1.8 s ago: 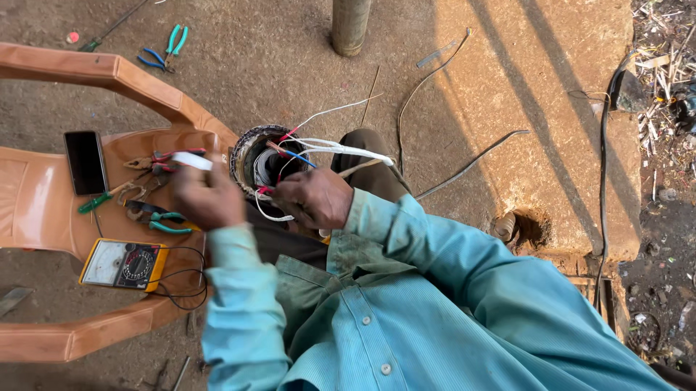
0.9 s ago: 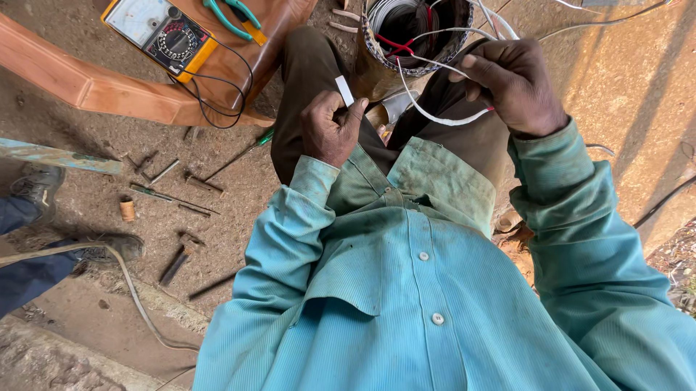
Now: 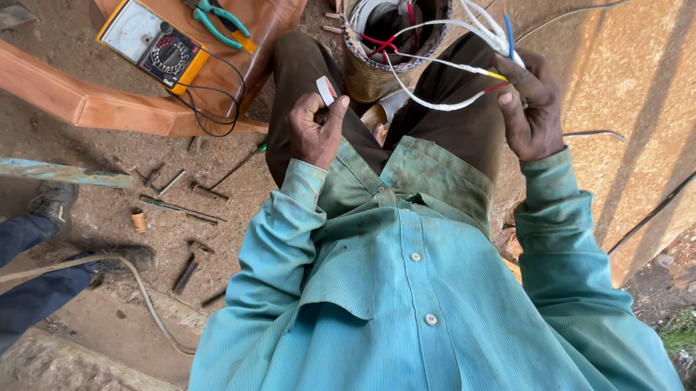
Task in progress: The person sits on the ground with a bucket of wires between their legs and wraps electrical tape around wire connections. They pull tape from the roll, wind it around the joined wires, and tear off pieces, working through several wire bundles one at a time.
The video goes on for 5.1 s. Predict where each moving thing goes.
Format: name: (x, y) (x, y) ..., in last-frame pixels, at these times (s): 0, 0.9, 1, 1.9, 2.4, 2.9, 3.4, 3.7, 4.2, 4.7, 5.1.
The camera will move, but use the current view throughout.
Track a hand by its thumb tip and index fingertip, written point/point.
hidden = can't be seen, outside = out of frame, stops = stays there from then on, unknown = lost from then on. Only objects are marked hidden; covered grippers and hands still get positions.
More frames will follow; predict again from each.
white tape roll: (326, 90) (352, 103) (351, 104) (401, 66) (444, 48) (442, 59) (446, 64) (476, 11) (464, 4) outside outside
bundle of white-taped colored wires: (484, 67) (488, 70) (485, 78) (453, 39) (467, 55) (470, 54) (468, 44) (492, 12) (471, 17) (461, 18) (473, 26)
left hand: (346, 98)/(332, 115) (370, 115)/(363, 125) (370, 115)/(363, 122) (404, 93)/(410, 73) (445, 73)/(442, 59) (441, 75)/(444, 60) (455, 88)/(448, 81) (478, 61)/(461, 32) (464, 55)/(439, 44) (457, 5)/(449, 36) (470, 33)/(451, 7)
right hand: (498, 93)/(496, 61) (494, 84)/(509, 74) (495, 84)/(505, 80) (449, 55)/(472, 9) (456, 75)/(468, 38) (459, 70)/(456, 46) (466, 53)/(460, 46) (476, 49)/(466, 52) (483, 38)/(475, 43) (456, 44)/(465, 22) (459, 48)/(465, 42)

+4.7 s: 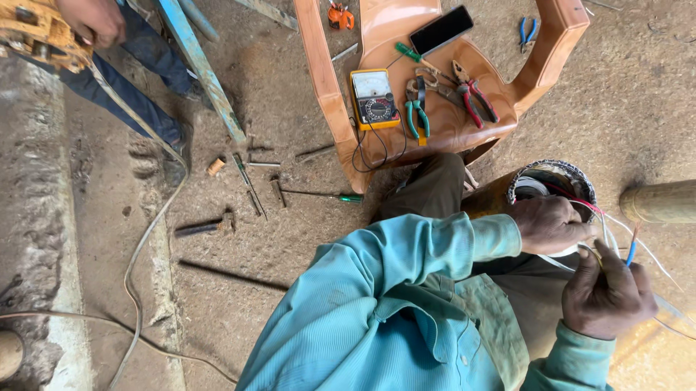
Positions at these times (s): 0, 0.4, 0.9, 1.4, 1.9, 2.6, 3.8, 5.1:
white tape roll: (611, 228) (606, 222) (562, 251) (538, 235) (576, 202) (568, 208) (536, 226) (562, 185)
bundle of white-taped colored wires: (601, 241) (604, 251) (602, 238) (600, 235) (614, 232) (604, 226) (593, 217) (570, 215)
left hand: (598, 233)/(575, 245) (610, 252)/(600, 231) (578, 262)/(571, 242) (571, 215)/(542, 230) (568, 221)/(579, 208) (559, 227)/(573, 218) (565, 206)/(552, 221) (554, 204)/(568, 187)
right hand: (588, 252)/(601, 245) (587, 255)/(590, 255) (588, 253)/(582, 252) (564, 244)/(571, 231) (566, 241)/(573, 225) (574, 233)/(574, 223) (568, 222)/(575, 216) (567, 222)/(565, 213)

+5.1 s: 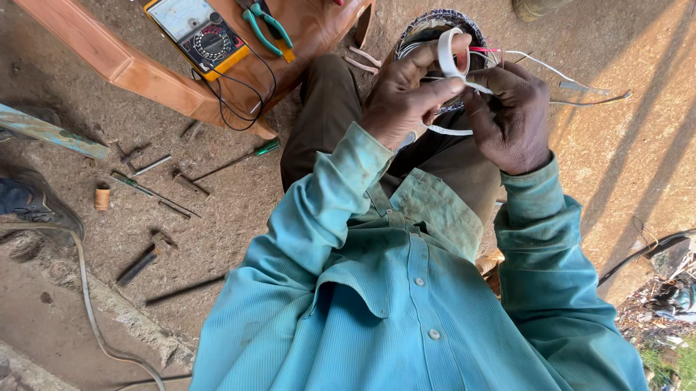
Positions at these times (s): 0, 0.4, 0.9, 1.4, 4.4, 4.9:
white tape roll: (454, 53) (449, 93) (448, 45) (440, 82) (299, 13) (299, 13)
black tape strip with orange backing: (285, 51) (285, 51) (285, 51) (285, 51) hidden (420, 77)
bundle of white-taped colored wires: (476, 87) (482, 80) (471, 83) (472, 80) (510, 103) (532, 138)
left hand: (454, 85)/(462, 50) (470, 56)/(461, 87) (456, 64)/(463, 60) (439, 87)/(446, 94) unknown
right hand: (476, 97)/(470, 87) (463, 75)/(474, 66) (456, 84)/(463, 77) (461, 76)/(464, 81) (537, 119)/(559, 98) (485, 172)/(519, 102)

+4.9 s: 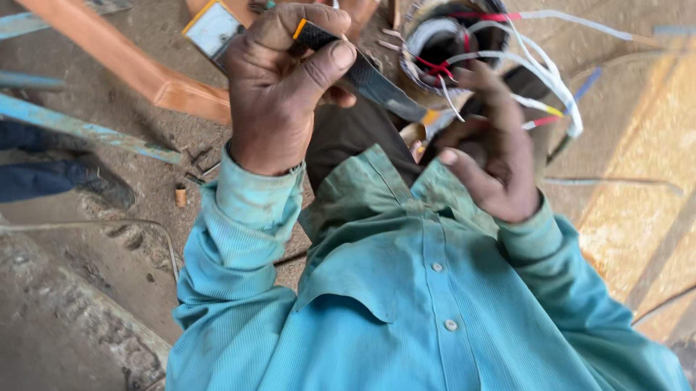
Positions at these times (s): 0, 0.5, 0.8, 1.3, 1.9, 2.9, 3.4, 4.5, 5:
black tape strip with orange backing: (368, 76) (408, 158) (420, 166) (393, 165) (408, 159) (384, 134) (426, 126) (465, 141) (461, 141)
bundle of white-taped colored wires: (538, 103) (538, 103) (538, 103) (538, 103) (515, 126) (542, 96) (540, 73) (489, 121) (487, 123)
left hand: (340, 51)/(336, 41) (372, 100)/(367, 75) (407, 191)/(416, 154) (392, 157)/(402, 152) (407, 163)/(414, 157) (384, 131)/(390, 123) (425, 112)/(436, 105) (473, 134)/(482, 134) (469, 134)/(479, 131)
right hand: (452, 156)/(483, 82) (444, 215)/(438, 201) (420, 180)/(412, 169) (539, 151)/(545, 145) (529, 133)/(535, 121) (582, 88)/(597, 85) (541, 96)/(571, 70) (488, 142)/(495, 128) (490, 138)/(495, 132)

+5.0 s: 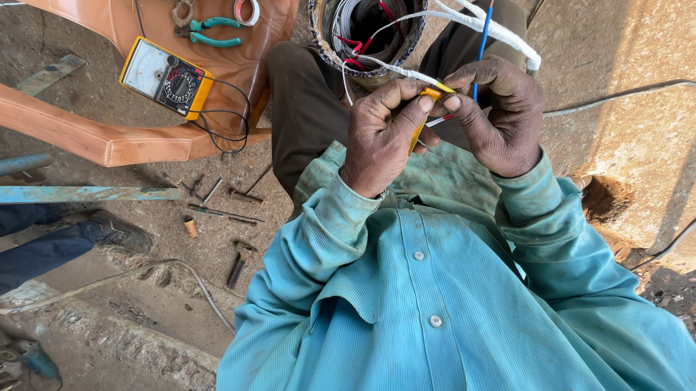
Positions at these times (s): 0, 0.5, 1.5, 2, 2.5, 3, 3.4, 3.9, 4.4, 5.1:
black tape strip with orange backing: (426, 106) (427, 100) (423, 90) (417, 87) (410, 3) (442, 20) (433, 41) (439, 48) (436, 74) (419, 72)
bundle of white-taped colored wires: (440, 83) (437, 79) (431, 75) (440, 58) (423, 62) (422, 46) (432, 45) (424, 60) (435, 56) (444, 42)
left hand: (427, 98)/(438, 91) (429, 111)/(433, 116) unknown
right hand: (450, 97)/(455, 88) (449, 85)/(456, 86) (445, 79)/(453, 85) (455, 67)/(461, 68) (431, 67)/(444, 66) (449, 61)/(450, 56) (456, 59)/(455, 54) (452, 70)/(452, 58) (456, 69)/(454, 63) (466, 46)/(470, 39)

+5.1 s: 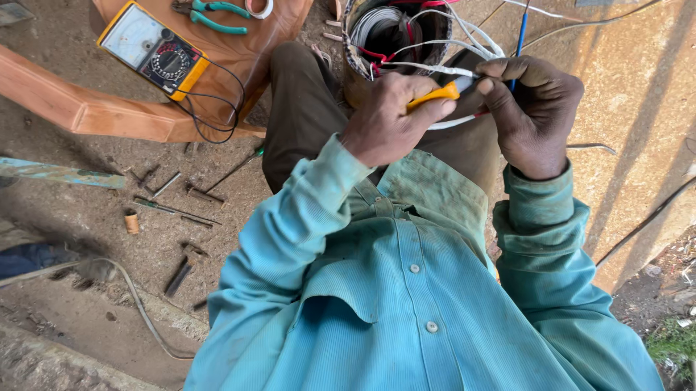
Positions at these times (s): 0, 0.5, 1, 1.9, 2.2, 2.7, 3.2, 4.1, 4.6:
black tape strip with orange backing: (439, 95) (445, 42) (461, 99) (445, 102) (438, 107) (453, 47) (442, 96) (435, 96) (445, 85)
bundle of white-taped colored wires: (465, 73) (444, 88) (462, 75) (454, 86) (449, 85) (455, 91) (448, 75) (446, 72) (458, 63)
left hand: (460, 106)/(455, 104) (449, 51)/(440, 44) (467, 114)/(445, 60) (432, 52)/(414, 50) (453, 115)/(441, 100) (458, 49)/(447, 59) (452, 103)/(433, 66) unknown
right hand: (484, 80)/(486, 75) (449, 96)/(461, 82) (474, 81)/(481, 83) (463, 94)/(471, 90) (466, 97)/(465, 90) (454, 97)/(458, 88) (464, 88)/(463, 87) (464, 79)/(461, 78) (475, 67)/(474, 68)

